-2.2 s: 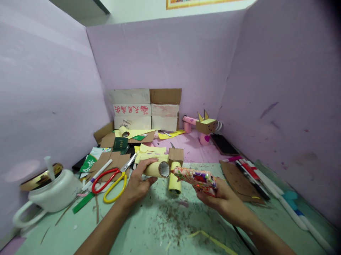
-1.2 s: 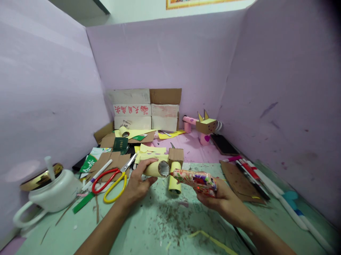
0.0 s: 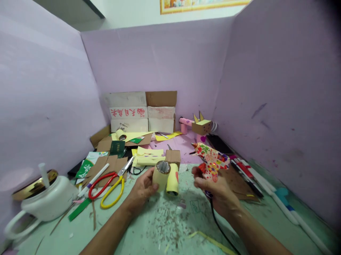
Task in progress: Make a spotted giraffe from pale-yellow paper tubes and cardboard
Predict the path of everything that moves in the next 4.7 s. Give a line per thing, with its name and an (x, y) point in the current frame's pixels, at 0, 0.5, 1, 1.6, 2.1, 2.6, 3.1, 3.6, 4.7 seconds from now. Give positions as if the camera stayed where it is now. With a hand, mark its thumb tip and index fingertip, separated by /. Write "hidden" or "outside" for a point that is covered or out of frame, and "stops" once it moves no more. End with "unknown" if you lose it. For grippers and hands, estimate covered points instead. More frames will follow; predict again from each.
floral-patterned hot glue gun: (212, 160) (194, 166) (195, 172) (194, 170) (200, 166) (190, 175) (188, 180) (187, 182) (194, 168)
short pale-yellow paper tube: (161, 176) (170, 182) (171, 186) (168, 188) (163, 182) (150, 168) (150, 168) (150, 169) (167, 186)
left hand: (160, 185)/(165, 168) (168, 192)/(172, 175) (174, 194)/(171, 177) (170, 196)/(173, 177) (166, 190)/(166, 174) (151, 176)/(151, 163) (149, 175)/(150, 162) (149, 174)/(150, 162) (166, 194)/(174, 179)
right hand: (195, 178)/(194, 171) (169, 187)/(172, 170) (168, 192)/(172, 174) (173, 196)/(173, 177) (178, 181)/(179, 175) (186, 191)/(187, 191) (184, 193)/(181, 185) (181, 193)/(183, 195) (178, 189)/(183, 179)

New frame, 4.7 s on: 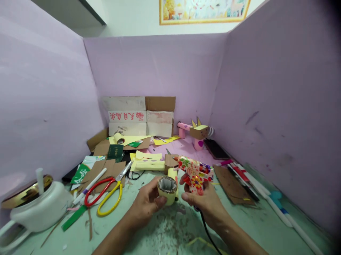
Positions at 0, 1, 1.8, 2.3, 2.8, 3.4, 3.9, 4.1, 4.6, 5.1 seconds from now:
floral-patterned hot glue gun: (195, 173) (195, 171) (187, 156) (181, 158) stops
short pale-yellow paper tube: (168, 191) (174, 197) (145, 170) (131, 165) (136, 170) (159, 181) (157, 180) stops
spotted yellow giraffe body with cardboard head: (166, 164) (166, 164) (166, 164) (163, 166) (155, 166) (190, 167) (186, 169) (191, 167) (189, 169) (189, 169)
left hand: (168, 199)/(174, 184) (175, 206)/(184, 194) (148, 170)/(149, 163) (133, 164)/(133, 158) (138, 166)/(137, 163) (162, 190)/(159, 179) (162, 188)/(158, 174) (162, 188)/(157, 175) (161, 185)/(158, 176) (160, 189)/(158, 180)
right hand: (180, 194)/(183, 184) (177, 202)/(173, 182) (185, 153)/(184, 154) (169, 161)/(169, 164) (162, 164)/(163, 161) (203, 171)/(201, 160) (199, 174)/(198, 162) (202, 170)/(202, 156) (201, 174)/(199, 158) (201, 174)/(199, 160)

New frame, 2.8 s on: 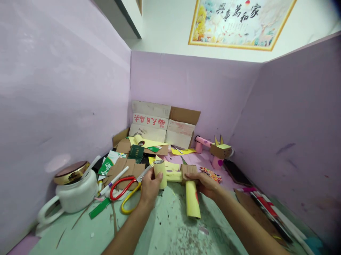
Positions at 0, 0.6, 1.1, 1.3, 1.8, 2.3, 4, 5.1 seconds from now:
short pale-yellow paper tube: (160, 174) (183, 191) (179, 190) (178, 190) (178, 187) (179, 190) (182, 192) hidden
spotted yellow giraffe body with cardboard head: (184, 176) (231, 186) (226, 187) (229, 185) (229, 187) (231, 188) hidden hidden
left hand: (164, 171)/(161, 167) (186, 202)/(182, 189) (185, 200)/(180, 184) (185, 199)/(180, 185) (184, 196)/(179, 185) (182, 199)/(180, 190) (185, 203)/(182, 194) unknown
right hand: (185, 174)/(185, 172) (238, 192)/(233, 180) (232, 195)/(228, 182) (235, 192)/(232, 177) (234, 195)/(229, 178) (235, 196)/(231, 180) unknown

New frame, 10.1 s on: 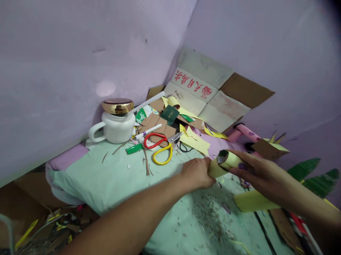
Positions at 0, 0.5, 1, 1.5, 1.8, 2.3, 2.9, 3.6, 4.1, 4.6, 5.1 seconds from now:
short pale-yellow paper tube: (216, 169) (215, 168) (210, 169) (206, 167) (207, 168) (209, 168) (207, 167) stops
spotted yellow giraffe body with cardboard head: (269, 186) (268, 183) (265, 182) (252, 176) (252, 175) (251, 173) (252, 172) (252, 173) (253, 174) (248, 172) (247, 173)
left hand: (215, 182)/(212, 168) (215, 181)/(211, 167) (213, 181)/(210, 166) (210, 180)/(208, 166) (212, 180)/(208, 167) (211, 182)/(210, 167) (209, 181)/(209, 168) stops
right hand: (228, 166)/(222, 154) (228, 167)/(223, 150) outside outside/(315, 197) outside/(311, 196) outside/(300, 192) (334, 211)/(293, 193) outside/(294, 193) outside/(303, 194) (257, 202)/(255, 186) (244, 199)/(240, 192)

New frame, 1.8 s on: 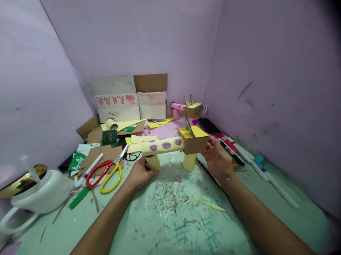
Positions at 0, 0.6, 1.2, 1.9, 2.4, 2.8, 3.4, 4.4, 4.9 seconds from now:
right hand: (217, 137)/(205, 136) (215, 138)/(201, 137) (211, 139)/(198, 141) (213, 139)/(198, 141) (216, 140)/(201, 138) (185, 164)/(185, 151) (183, 167)/(182, 162) (185, 165)/(186, 159) (189, 172)/(185, 160)

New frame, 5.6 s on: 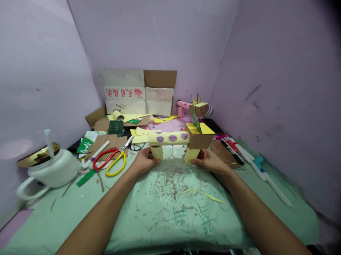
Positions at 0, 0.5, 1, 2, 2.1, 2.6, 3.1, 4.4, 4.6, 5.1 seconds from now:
short pale-yellow paper tube: (157, 153) (157, 154) (156, 154) (157, 152) (157, 152) (162, 118) (162, 119) hidden hidden hidden
spotted yellow giraffe body with cardboard head: (189, 137) (188, 137) (185, 137) (187, 138) (187, 138) (187, 107) (181, 112) (183, 113) stops
left hand: (160, 161)/(159, 154) (154, 163)/(158, 152) (134, 143)/(132, 137) (159, 158)/(159, 150) (160, 156)/(159, 149) (163, 119)/(163, 116) (164, 115)/(163, 117) unknown
right hand: (189, 162)/(188, 154) (193, 165)/(189, 153) (217, 136)/(218, 135) (198, 147)/(195, 133) (196, 145)/(195, 133) (190, 111)/(191, 103) (184, 114)/(187, 108) (183, 119)/(184, 119) (179, 122)/(181, 121) (181, 123)/(183, 121)

